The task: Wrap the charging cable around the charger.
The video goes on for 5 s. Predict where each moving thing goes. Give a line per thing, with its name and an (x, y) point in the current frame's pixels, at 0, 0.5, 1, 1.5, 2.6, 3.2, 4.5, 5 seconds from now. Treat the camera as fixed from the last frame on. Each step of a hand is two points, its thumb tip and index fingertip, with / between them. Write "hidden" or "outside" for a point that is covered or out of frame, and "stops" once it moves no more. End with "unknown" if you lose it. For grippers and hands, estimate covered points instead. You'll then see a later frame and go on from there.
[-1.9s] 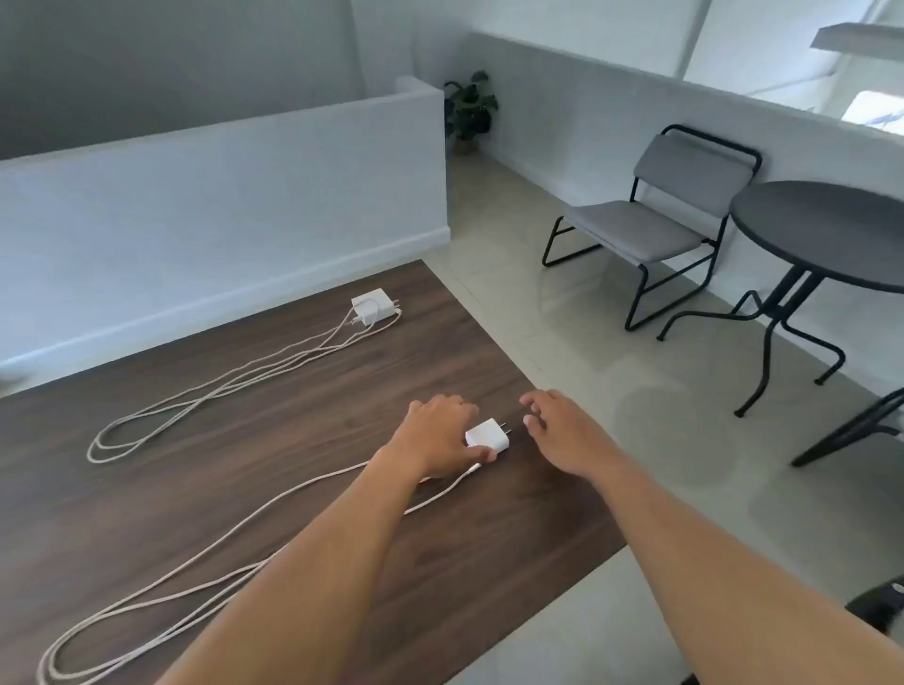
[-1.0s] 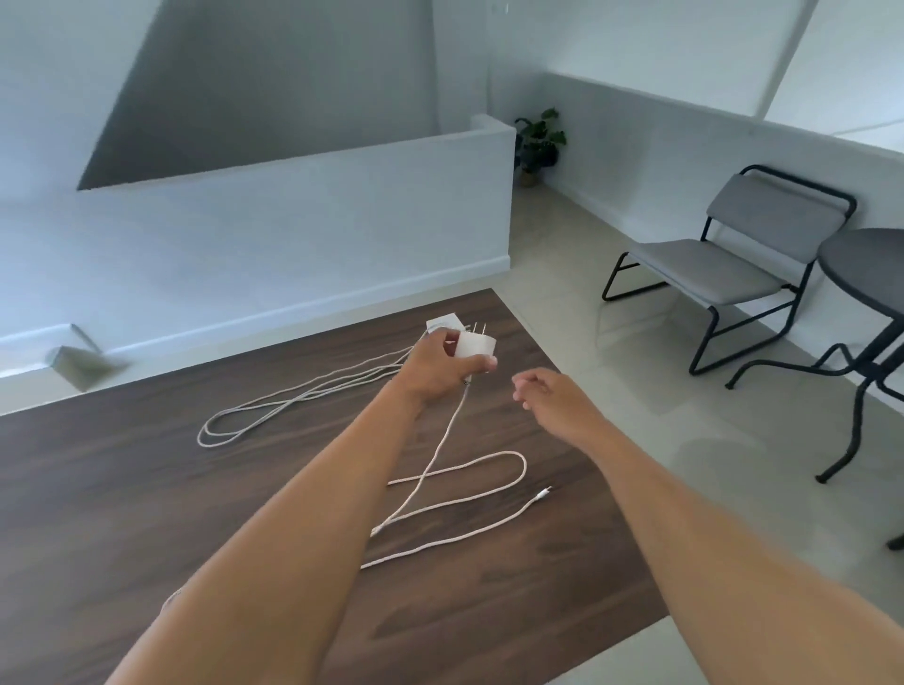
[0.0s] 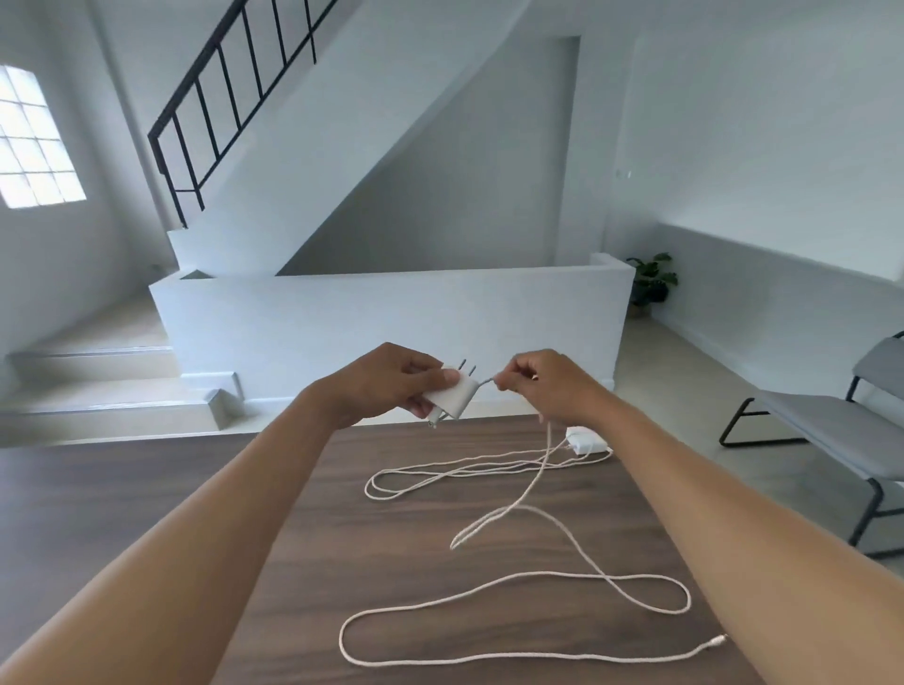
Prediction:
white charger with cable: (452, 394) (435, 363) (441, 318) (474, 344) (459, 369) (490, 356) (418, 388) (429, 379)
left hand: (455, 374)/(448, 397) (439, 344)/(430, 357) (435, 302)/(441, 327) (467, 321)/(477, 344) (458, 350)/(466, 375) (478, 332)/(487, 353) (412, 368)/(412, 389) (418, 361)/(434, 363)
right hand: (496, 375)/(502, 391) (471, 316)/(466, 338) (467, 355)/(449, 343) (478, 368)/(469, 377) (470, 381)/(456, 366) (493, 396)/(481, 414) (434, 373)/(419, 370) (439, 369)/(426, 367)

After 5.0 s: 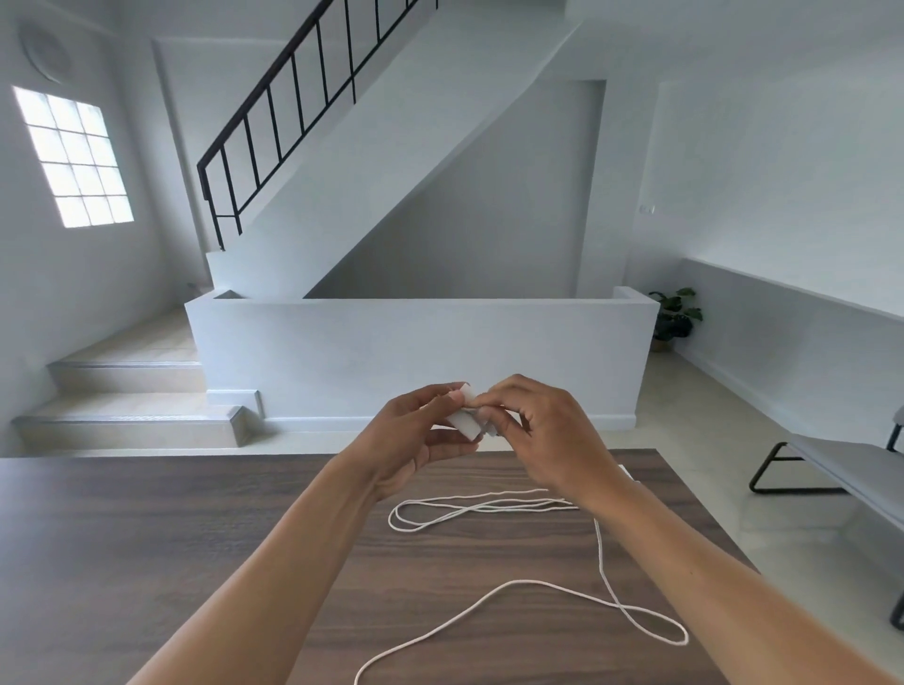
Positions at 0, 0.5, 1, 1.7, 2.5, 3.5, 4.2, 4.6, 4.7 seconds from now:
white charger with cable: (470, 417) (485, 426) (468, 396) (445, 411) (471, 436) (452, 397) (468, 430) (478, 393) (473, 391)
left hand: (461, 398)/(475, 400) (474, 420)/(485, 413) (451, 399)/(459, 386) (446, 416)/(442, 397) (451, 438)/(462, 424) (447, 396)/(442, 385) (451, 430)/(457, 414) (457, 392)/(464, 389) (454, 388)/(459, 386)
right hand: (482, 407)/(469, 404) (499, 381)/(494, 386) (469, 416)/(473, 449) (451, 414)/(458, 417) (470, 399)/(468, 420) (456, 429)/(458, 445) (470, 390)/(463, 399) (472, 412)/(481, 445) (460, 414)/(459, 445)

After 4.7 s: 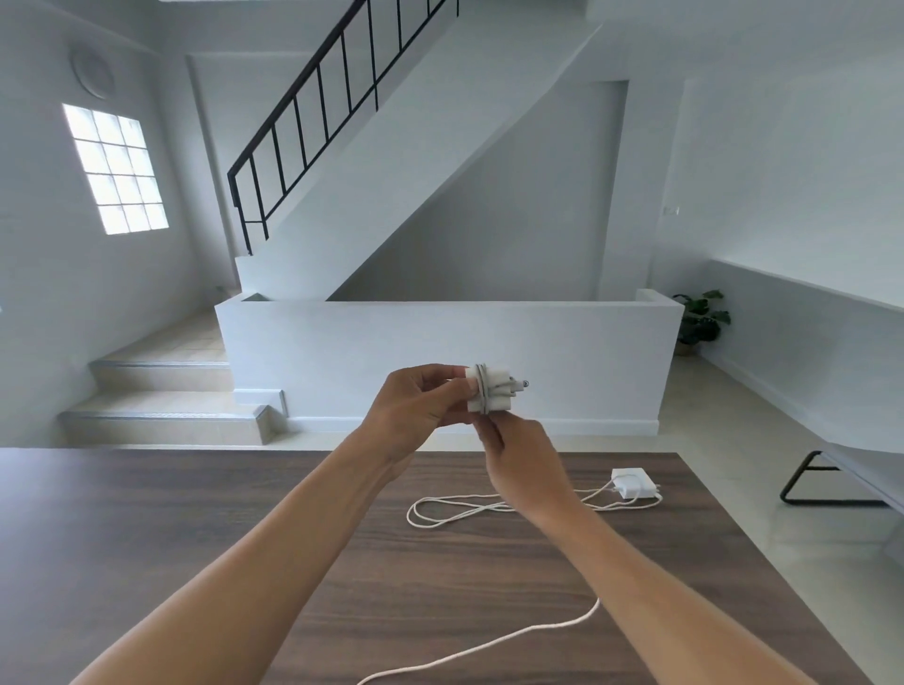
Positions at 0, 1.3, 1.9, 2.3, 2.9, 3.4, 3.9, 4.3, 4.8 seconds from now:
white charger with cable: (489, 388) (509, 442) (468, 391) (450, 409) (469, 435) (450, 402) (458, 416) (478, 418) (458, 385)
left hand: (470, 385)/(475, 383) (495, 444)/(502, 424) (449, 390)/(453, 380) (439, 404)/(443, 388) (458, 430)/(468, 415) (433, 396)/(438, 391) (450, 406)/(456, 392) (462, 412)/(473, 400) (438, 383)/(446, 376)
right hand: (476, 411)/(475, 441) (505, 398)/(506, 408) (474, 425)/(464, 442) (460, 406)/(472, 414) (482, 405)/(474, 424) (459, 436)/(459, 457) (468, 395)/(474, 403) (489, 382)/(482, 395) (471, 425)/(463, 443)

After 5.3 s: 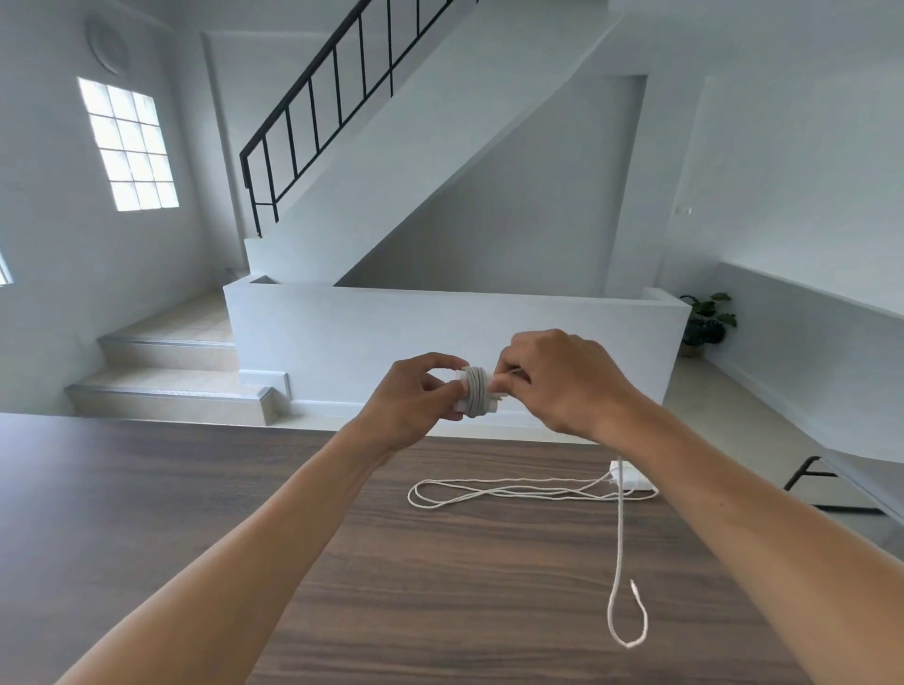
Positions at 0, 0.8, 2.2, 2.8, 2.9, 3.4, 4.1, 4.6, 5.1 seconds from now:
white charger with cable: (476, 391) (499, 355) (509, 390) (496, 362) (490, 365) (488, 410) (482, 383) (478, 410) (502, 417)
left hand: (465, 386)/(471, 372) (476, 351)/(493, 346) (492, 380)/(505, 370) (481, 352)/(480, 349) (474, 356)/(470, 352) (473, 405)/(476, 388) (467, 378)/(485, 355) (467, 404)/(487, 385) (488, 408)/(512, 382)
right hand: (487, 367)/(495, 375) (511, 380)/(497, 398) (522, 359)/(518, 383) (490, 400)/(478, 421) (491, 404)/(481, 422) (493, 362)/(499, 375) (481, 423)/(480, 449) (490, 370)/(491, 380) (512, 423)/(512, 450)

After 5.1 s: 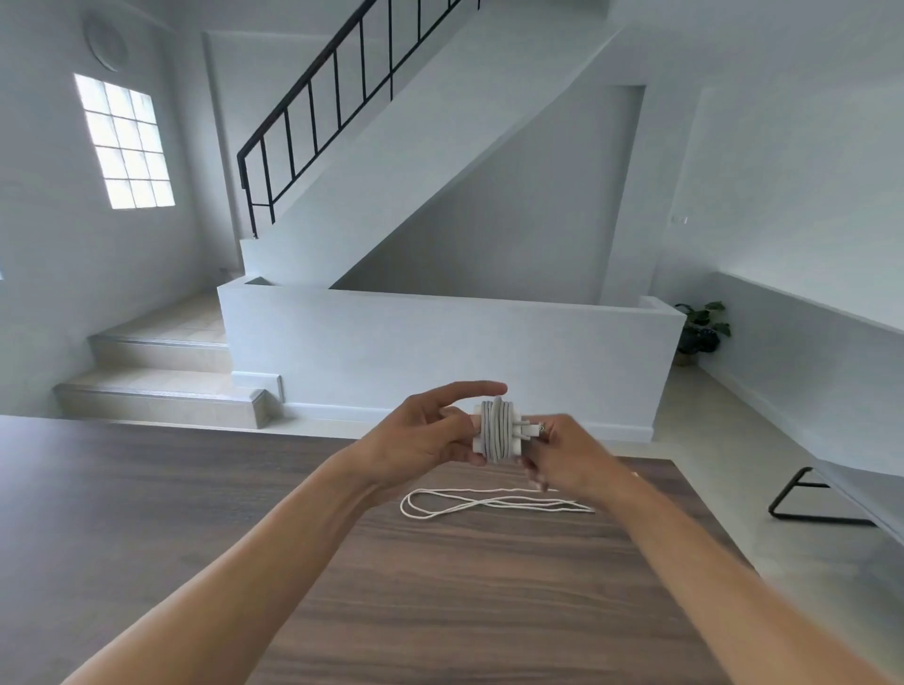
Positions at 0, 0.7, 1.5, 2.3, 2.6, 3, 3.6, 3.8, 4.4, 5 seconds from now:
white charger with cable: (499, 431) (485, 412) (474, 420) (461, 418) (456, 421) (454, 439) (441, 435) stops
left hand: (485, 422)/(510, 395) (475, 408)/(482, 389) (472, 418)/(472, 397) (454, 418)/(461, 391) (454, 422)/(453, 403) (446, 444)/(458, 418) (432, 440)/(447, 415) (430, 443)/(445, 421) (431, 449)/(444, 425) (430, 445)/(437, 419)
right hand: (509, 436)/(509, 464) (493, 453)/(487, 430) (480, 445)/(485, 439) (461, 443)/(470, 432) (473, 441)/(469, 423) (459, 465)/(464, 452) (437, 460)/(449, 452) (436, 464)/(449, 458) (433, 470)/(446, 466) (437, 456)/(443, 459)

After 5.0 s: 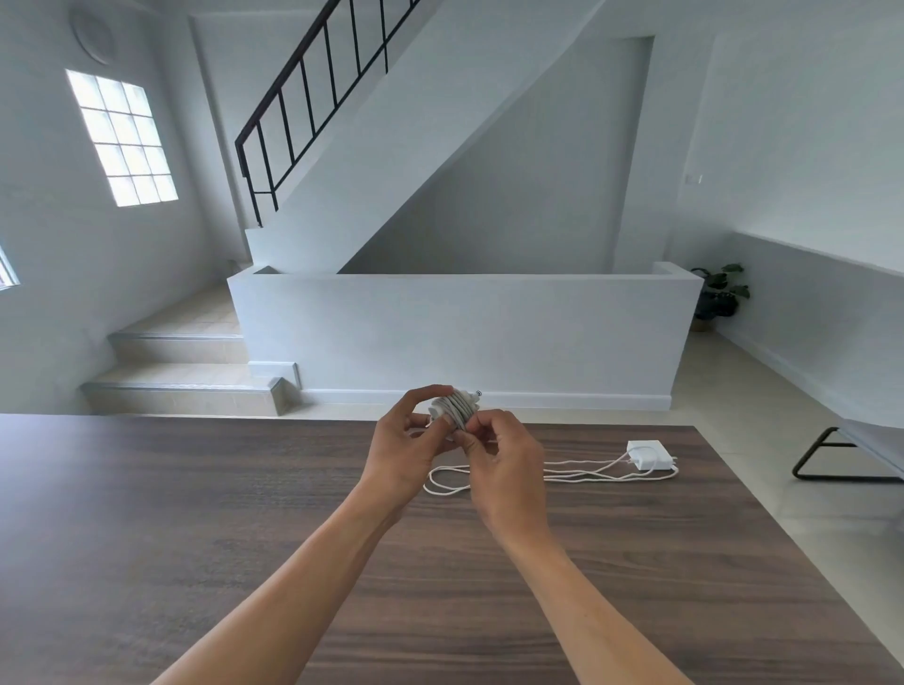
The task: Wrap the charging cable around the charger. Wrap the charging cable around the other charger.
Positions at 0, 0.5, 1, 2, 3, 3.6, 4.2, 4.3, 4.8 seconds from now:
white charger with cable: (455, 411) (458, 411) (464, 423) (470, 438) (469, 428) (462, 484) (368, 618) (364, 627) (359, 606)
left hand: (451, 422)/(457, 396) (458, 417)/(458, 392) (461, 427)/(460, 404) (460, 436)/(469, 415) (470, 423)/(485, 404) (446, 484)/(443, 479) (345, 611)/(352, 616) (340, 620)/(347, 628) (340, 565)/(338, 584)
right hand: (459, 433)/(464, 435) (473, 431)/(473, 426) (478, 445)/(478, 436) (481, 459)/(477, 447) (514, 435)/(490, 438) (478, 464)/(465, 465) (384, 600)/(371, 613) (381, 605)/(372, 617) (440, 552)/(433, 576)

